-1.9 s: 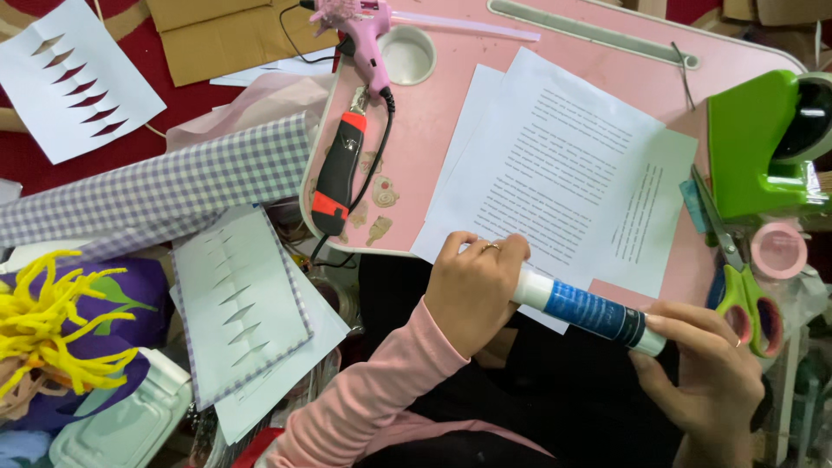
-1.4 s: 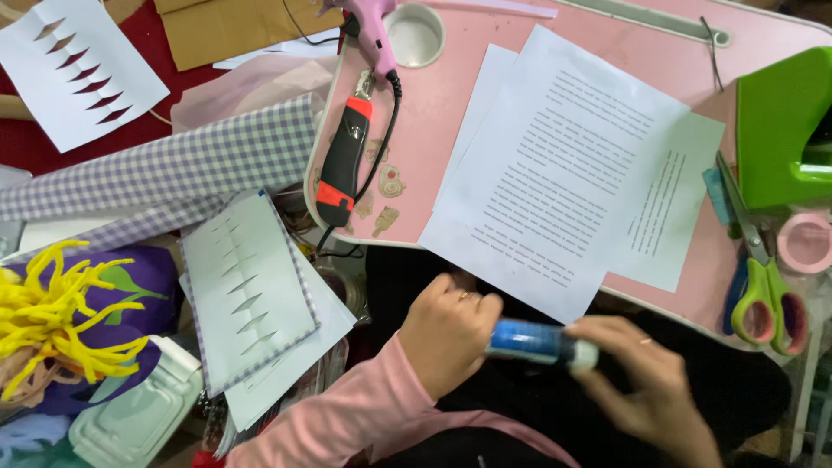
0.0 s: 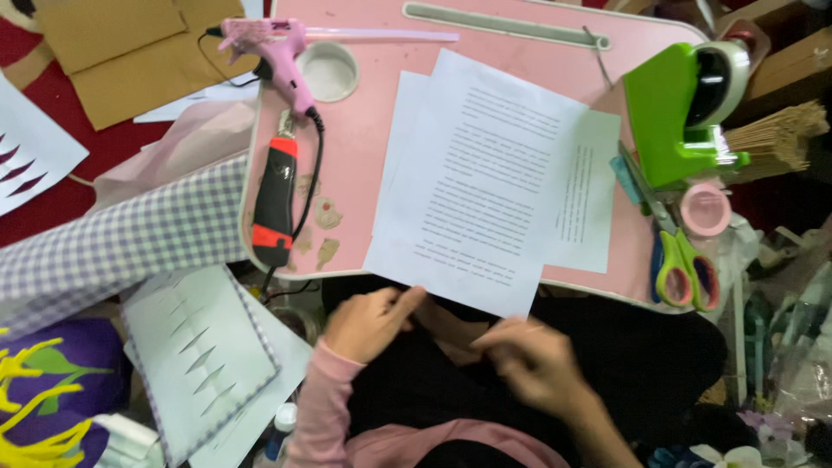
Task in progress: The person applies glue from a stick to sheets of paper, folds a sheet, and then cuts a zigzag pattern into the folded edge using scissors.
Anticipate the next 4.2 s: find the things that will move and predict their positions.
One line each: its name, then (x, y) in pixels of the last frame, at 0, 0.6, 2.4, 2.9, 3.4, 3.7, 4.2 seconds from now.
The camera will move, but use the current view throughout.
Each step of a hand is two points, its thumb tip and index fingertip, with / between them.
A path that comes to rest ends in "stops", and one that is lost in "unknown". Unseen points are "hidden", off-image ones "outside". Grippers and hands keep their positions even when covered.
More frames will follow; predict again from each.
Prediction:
white sheet with full-page text: (478, 182) (380, 230) (443, 115) hidden hidden hidden hidden
white sheet with partial text: (578, 195) (557, 190) (660, 223) (552, 150) (536, 160) (529, 166) (529, 167)
left hand: (426, 301)/(403, 333) (327, 321)/(332, 295) (486, 187)/(490, 139) (414, 159)/(419, 147) (409, 191)/(399, 169) (404, 203)/(395, 173) (404, 206)/(393, 175)
right hand: (494, 360)/(478, 356) (556, 295)/(561, 266) (788, 179)/(784, 145) (667, 195)/(664, 172) (621, 193)/(629, 173) (612, 195)/(619, 175) (608, 198)/(616, 175)

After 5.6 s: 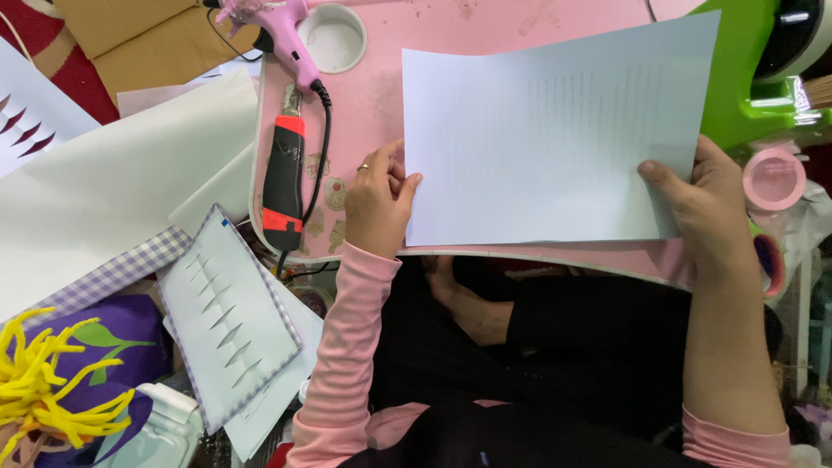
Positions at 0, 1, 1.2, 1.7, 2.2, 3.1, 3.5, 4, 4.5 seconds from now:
white sheet with partial text: (549, 140) (546, 144) (546, 144) (544, 145) (538, 153) (539, 145) (536, 150) (535, 166) (525, 165)
left hand: (416, 186)/(405, 154) (418, 186)/(406, 155) (418, 187)/(406, 155) (419, 189)/(406, 156) (414, 180)/(394, 151) (491, 159)/(474, 115) (487, 162)/(463, 116) (450, 147)/(436, 97) (458, 131)/(430, 88)
right hand: (644, 171)/(654, 143) (640, 174)/(650, 145) (640, 175)/(648, 145) (647, 171)/(668, 146) (679, 171)/(699, 141) (510, 171)/(525, 119) (596, 168)/(622, 118) (475, 143)/(475, 94) (481, 129)/(497, 75)

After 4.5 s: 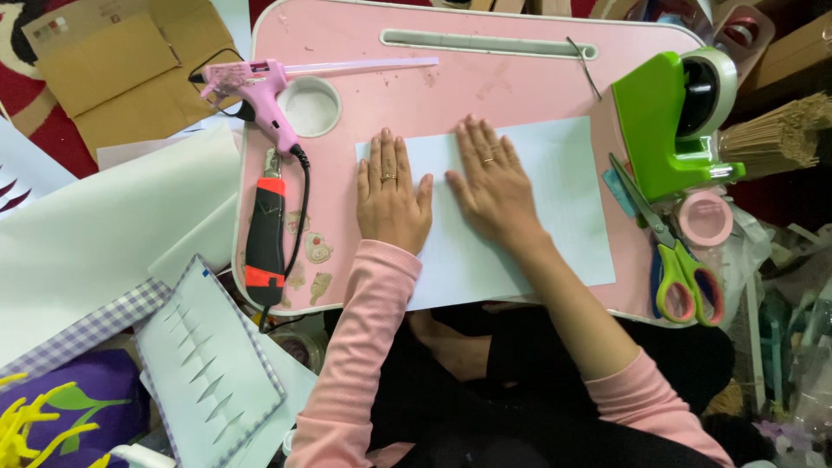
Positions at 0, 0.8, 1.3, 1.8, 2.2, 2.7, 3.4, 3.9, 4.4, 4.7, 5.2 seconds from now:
white sheet with partial text: (487, 214) (479, 216) (482, 215) (490, 226) (485, 227) (466, 265) (477, 253) (478, 244) (470, 237) stops
left hand: (427, 184)/(400, 147) (426, 201)/(399, 163) (453, 254)/(426, 209) (370, 303)/(384, 298) (389, 314)/(403, 328) (377, 379)/(377, 361) (359, 320)/(360, 316) (357, 262)/(352, 269) (357, 243)/(350, 243) (357, 240)/(351, 238) (357, 232)/(351, 233)
right hand: (447, 183)/(459, 136) (523, 173)/(537, 131) (528, 241)/(544, 196) (588, 317)/(578, 308) (503, 350)/(479, 323) (588, 319)/(629, 277) (624, 305)/(619, 301) (600, 245)/(597, 254) (580, 227)/(586, 234) stops

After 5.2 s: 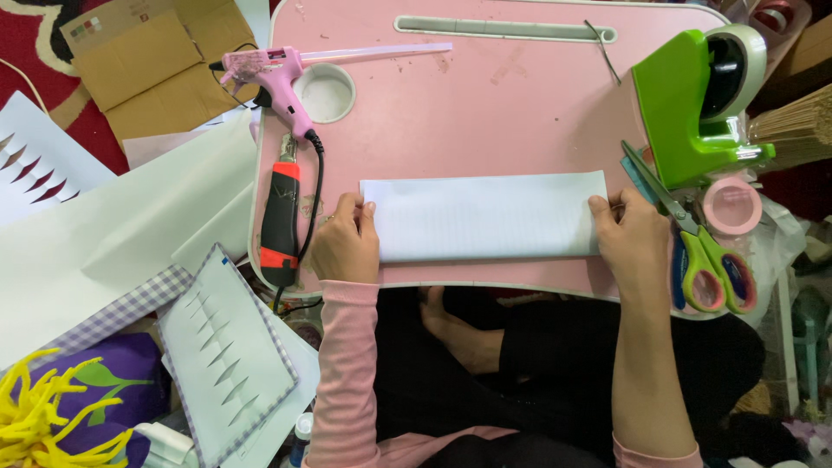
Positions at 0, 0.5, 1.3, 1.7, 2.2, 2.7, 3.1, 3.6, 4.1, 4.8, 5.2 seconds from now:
white sheet with partial text: (485, 218) (484, 216) (482, 218) (489, 217) (490, 217) (469, 258) (470, 253) (475, 248) stops
green-handled scissors: (692, 231) (692, 231) (692, 231) (692, 231) (692, 231) (692, 231) (701, 233) (671, 403) (595, 351) stops
left hand: (372, 213)/(366, 214) (376, 213)/(356, 205) (509, 221)/(501, 187) (492, 234)/(488, 190) (429, 243)/(412, 204) (571, 319)/(571, 314) (573, 315)/(576, 316) (583, 300)/(587, 305) (578, 300)/(581, 310) (579, 300)/(583, 310) (554, 290)/(557, 292)
right hand: (598, 206)/(605, 216) (596, 205)/(608, 215) (560, 218)/(578, 183) (535, 235)/(551, 190) (548, 289)/(564, 231) (589, 348)/(581, 315) (716, 289)/(726, 242) (672, 432)/(628, 399) (604, 405)/(574, 358) (591, 403)/(582, 361) (617, 419)/(569, 372)

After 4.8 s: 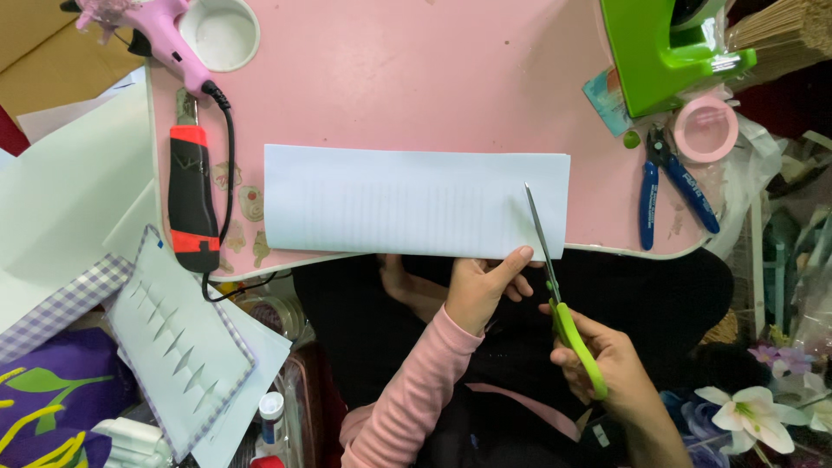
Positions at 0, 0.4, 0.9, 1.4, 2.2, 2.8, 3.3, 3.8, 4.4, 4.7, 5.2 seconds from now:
white sheet with partial text: (416, 203) (416, 204) (400, 214) (402, 218) (420, 202) (422, 196) (425, 195) (419, 192) (425, 198) (427, 193) (427, 189)
green-handled scissors: (558, 306) (548, 312) (528, 298) (526, 291) (537, 288) (533, 292) (536, 293) (530, 288) (512, 276) (513, 272) (517, 284)
left hand: (531, 255)/(537, 264) (503, 247)/(510, 247) (512, 239)/(508, 275) (514, 237)/(513, 273) (490, 242)/(502, 265) (494, 241)/(502, 268) (467, 235)/(481, 234) (445, 231)/(461, 224) (467, 234)/(484, 229) (466, 232)/(482, 227) (461, 229)/(474, 223)
right hand: (550, 359)/(543, 315) (569, 381)/(524, 331) (518, 357)/(505, 314) (513, 348)/(507, 313) (533, 346)/(513, 304) (529, 347)/(516, 308) (526, 349)/(520, 307) (538, 351)/(503, 312) (498, 328)/(491, 297) (495, 325)/(492, 292) (519, 343)/(503, 303)

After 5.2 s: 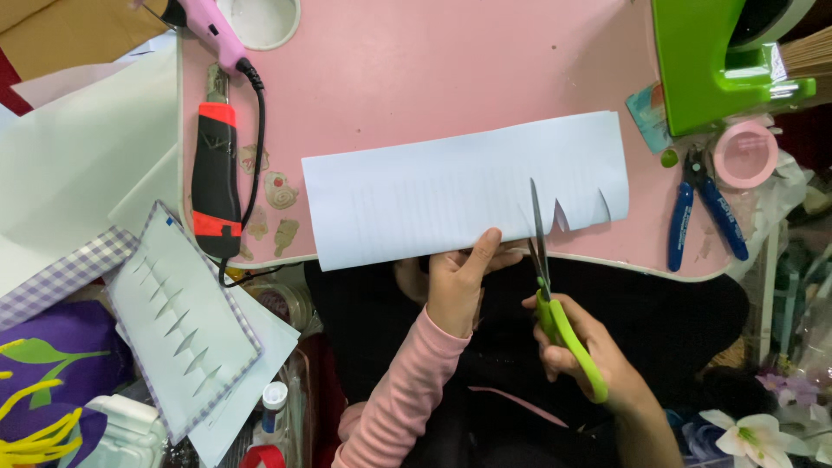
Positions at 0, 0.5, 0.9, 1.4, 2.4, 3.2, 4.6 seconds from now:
white sheet with partial text: (465, 191) (461, 191) (462, 189) (455, 190) (455, 188) (470, 182) (472, 173)
green-handled scissors: (545, 295) (545, 289) (547, 289) (529, 297) (512, 284) (517, 286) (492, 279)
left hand: (498, 236)/(509, 230) (501, 237)/(505, 225) (499, 238)/(502, 225) (471, 232)/(478, 220) (480, 234)/(481, 215) (452, 235)/(451, 212) (441, 233)/(444, 217)
right hand: (546, 356)/(526, 313) (537, 351)/(527, 308) (538, 350)/(530, 305) (548, 363)/(503, 321) (494, 336)/(489, 309) (514, 349)/(504, 312) (492, 341)/(472, 310)

